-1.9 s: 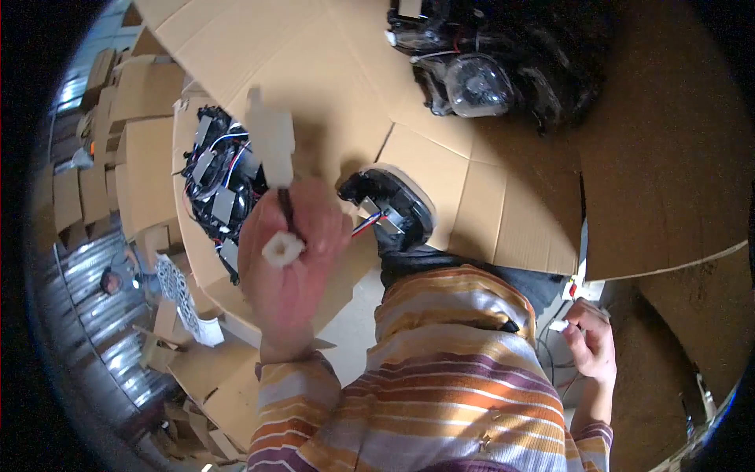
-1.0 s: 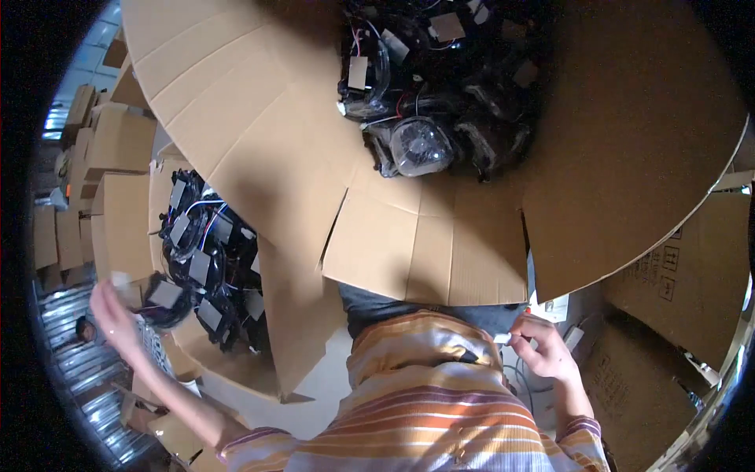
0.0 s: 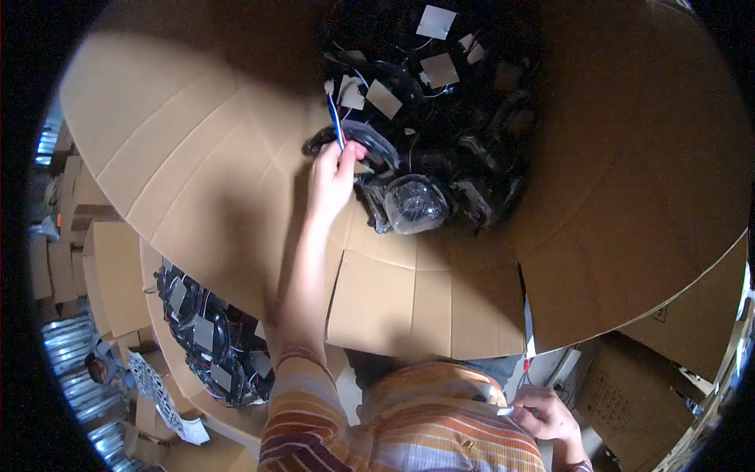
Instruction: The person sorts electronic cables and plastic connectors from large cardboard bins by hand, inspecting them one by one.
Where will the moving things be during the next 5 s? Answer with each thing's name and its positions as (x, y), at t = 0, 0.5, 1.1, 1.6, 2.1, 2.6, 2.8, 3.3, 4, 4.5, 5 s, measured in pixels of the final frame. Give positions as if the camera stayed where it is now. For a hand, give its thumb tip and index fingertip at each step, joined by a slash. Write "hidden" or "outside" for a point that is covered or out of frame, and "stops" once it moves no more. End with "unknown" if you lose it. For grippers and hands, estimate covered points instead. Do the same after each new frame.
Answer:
white test plug with lead: (505, 411) (471, 402) (483, 391) (475, 388) (517, 392) (506, 396) (504, 400) (497, 377) (488, 386) (498, 377) (511, 365)
black headlamp with wires: (354, 144) (433, 327) (467, 342) (466, 342) (478, 336) (483, 338) (482, 339) (474, 342) (197, 351) hidden hidden
left hand: (356, 141)/(361, 149) (430, 307)/(443, 299) (447, 393)/(440, 391) (453, 392)/(440, 393) (451, 366)/(457, 367) (445, 364)/(444, 371) (443, 360)/(442, 367) (442, 353)/(444, 359) (173, 330)/(162, 317) (362, 85)/(366, 86) (395, 75)/(384, 80)
right hand: (515, 412)/(513, 411) (486, 405)/(485, 402) (501, 393)/(500, 389) (494, 391)/(495, 387) (530, 396)/(531, 395) (521, 401)/(524, 398) (516, 404)/(521, 401) (511, 386)/(519, 383) (507, 390)/(507, 387) (511, 381)/(510, 383) (516, 372)/(518, 359)

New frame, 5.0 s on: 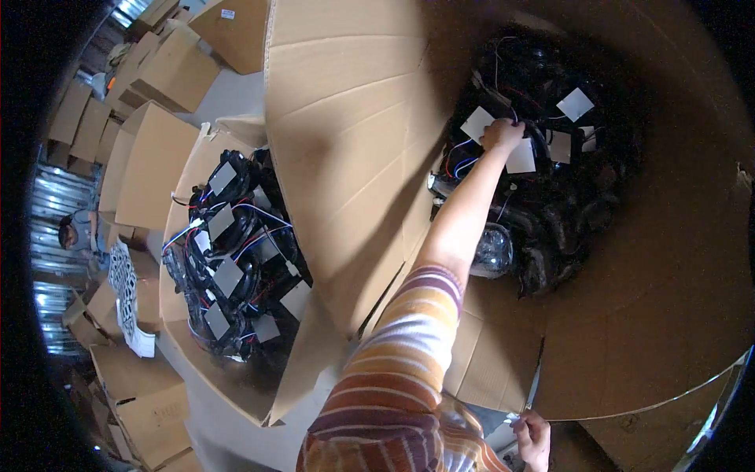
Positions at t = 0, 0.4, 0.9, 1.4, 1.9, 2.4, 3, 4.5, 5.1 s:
white test plug with lead: (513, 418) (501, 417) (491, 425) (490, 423) (489, 424) (506, 418) (511, 439) (528, 443) (517, 430)
black headlamp with wires: (521, 153) (509, 229) (464, 296) (457, 295) (462, 301) (496, 355) (486, 362) (490, 359) (489, 350)
left hand: (525, 127)/(511, 126) (543, 193)/(541, 184) (466, 243)/(471, 256) (504, 265)/(491, 261) (504, 291)/(503, 298) (497, 377)/(525, 361) (478, 434)/(487, 430) (479, 409)/(489, 408) (473, 406)/(499, 405)
right hand: (516, 425)/(520, 415) (508, 424)/(507, 424) (498, 431)/(498, 430) (498, 431)/(499, 428) (498, 431)/(497, 428) (513, 426)/(509, 424) (526, 441)/(522, 440) (537, 448)/(534, 447) (526, 439)/(522, 440)

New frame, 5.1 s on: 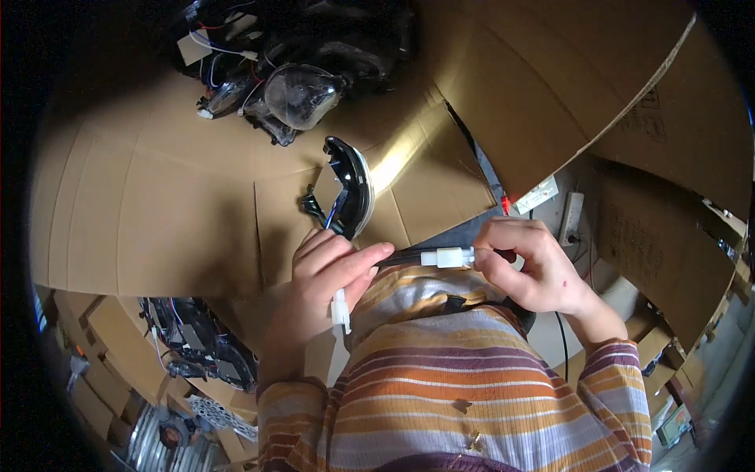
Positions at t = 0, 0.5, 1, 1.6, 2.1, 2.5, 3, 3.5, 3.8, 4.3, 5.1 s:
white test plug with lead: (455, 257) (486, 254) (455, 215) (443, 216) (427, 224) (434, 229) (438, 221) (424, 223) hidden hidden hidden
black headlamp with wires: (342, 189) (216, 350) (139, 309) (135, 302) stops
smaller cardboard box of headlamps: (201, 345) (201, 345) (201, 345) (198, 307) (185, 316) (206, 330) (191, 317) (201, 297) (204, 310) (235, 270) (233, 278)
left hand: (367, 272)/(384, 248) outside/(135, 468) (94, 337)/(93, 328) (152, 149)/(148, 153) (124, 169)/(115, 186) (154, 172)/(153, 178) (125, 183)/(119, 183) (127, 195)/(128, 188) (154, 347)/(156, 343) (224, 396)/(235, 399) (236, 401)/(234, 403)
right hand: (483, 263)/(484, 265) (496, 250)/(505, 261) (467, 214)/(472, 220) (451, 215)/(458, 218) (436, 218)/(445, 229) (445, 223)/(453, 238) (451, 224)/(454, 236) (429, 222)/(433, 223) (452, 205)/(461, 215) (474, 190)/(472, 189) (482, 193)/(484, 191)

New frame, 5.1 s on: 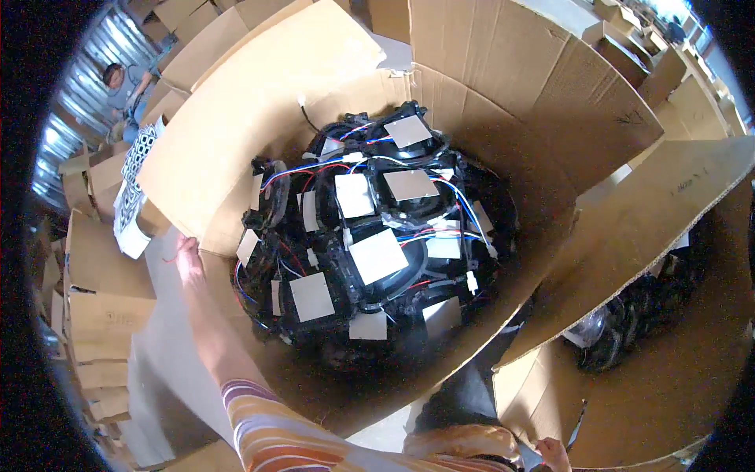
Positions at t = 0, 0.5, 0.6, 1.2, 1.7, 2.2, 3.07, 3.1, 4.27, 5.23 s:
white test plug with lead: hidden hidden hidden hidden (527, 443) (525, 445) (520, 442) (525, 442) hidden outside
smaller cardboard box of headlamps: (380, 250) (378, 245) (371, 245) (373, 256) (364, 265) (352, 248) (432, 286) stops
large cardboard box of headlamps: (639, 313) (639, 313) (639, 313) (639, 313) (639, 313) (639, 313) (639, 313) (639, 313) (635, 321) (611, 315)
left hand: (194, 236)/(190, 232) (195, 238)/(196, 236) (193, 244)/(194, 241) (310, 432)/(272, 397) (296, 414)/(290, 396) (282, 408)/(274, 389) (502, 366)/(489, 367) (524, 370)/(514, 370) (554, 280)/(531, 268) (595, 266)/(599, 261)
right hand: (538, 445)/(536, 445) (534, 445)/(533, 449) (534, 444)/(532, 448) (535, 443)/(531, 442) (535, 444)/(531, 439) (534, 446)/(529, 443) (530, 447)/(525, 445) (532, 448)/(527, 446) (622, 449)/(627, 446) outside

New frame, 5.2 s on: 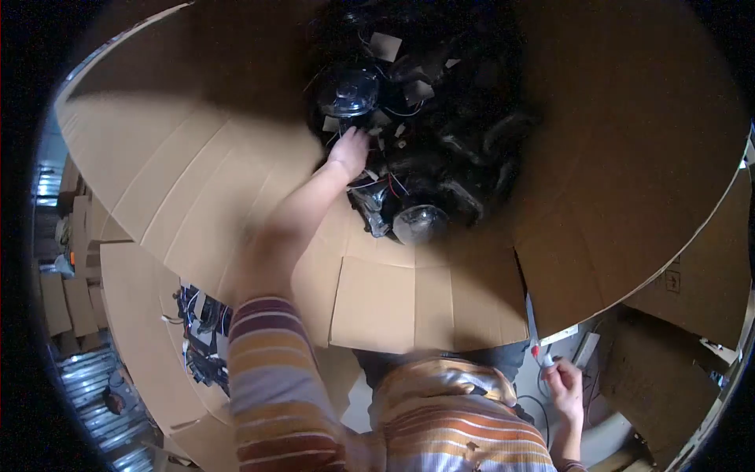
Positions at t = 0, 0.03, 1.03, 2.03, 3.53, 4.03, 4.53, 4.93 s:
white test plug with lead: (546, 361) (542, 361) (477, 364) (505, 377) (484, 379) (488, 371) (481, 364) (483, 365)
black headlamp with wires: hidden hidden (429, 281) (428, 293) (181, 366) (199, 360) stops
black headlamp with wires: (421, 224) (421, 224) (421, 224) (421, 224) (421, 224) (421, 224) (436, 245) (441, 293)
left hand: (360, 157)/(365, 144) (356, 157)/(359, 146) (451, 329)/(470, 296) (444, 347)/(455, 340) (130, 389)/(114, 377) (409, 187)/(394, 183) (430, 220)/(444, 226) (448, 326)/(459, 319)
right hand: (548, 370)/(546, 378) (545, 372)/(542, 379) (490, 373)/(490, 370) (517, 382)/(517, 383) (501, 383)/(502, 381) (499, 379)/(500, 377) (494, 371)/(494, 369) (497, 372)/(496, 370)

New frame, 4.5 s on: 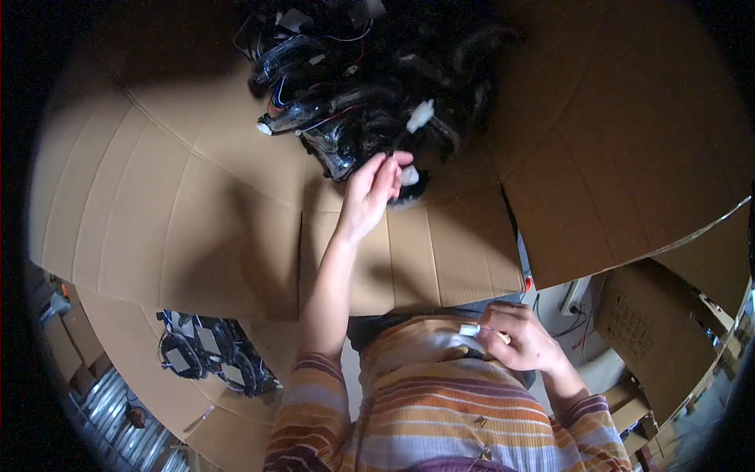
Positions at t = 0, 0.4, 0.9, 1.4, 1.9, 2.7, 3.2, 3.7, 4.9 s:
white test plug with lead: (470, 330) (471, 335) (450, 346) (459, 348) (476, 341) (512, 352) (501, 333) (514, 342) (475, 324)
black headlamp with wires: (403, 186) (415, 246) (423, 276) (428, 270) (434, 268) (411, 264) (418, 261) (225, 368) hidden
left hand: (389, 158)/(409, 163) (424, 291)/(438, 278) (426, 316)/(432, 313) (437, 315)/(432, 315) (454, 332)/(445, 330) (433, 323)/(445, 311) (436, 328)/(445, 318) (141, 450)/(131, 429) (315, 143)/(314, 136)
right hand: (485, 338)/(485, 335) (489, 343)/(487, 340) (470, 355)/(468, 352) (480, 363)/(480, 357) (493, 352)/(495, 350) (527, 354)/(529, 347) (523, 337)/(527, 335) (527, 346)/(529, 343) (491, 325)/(492, 319)

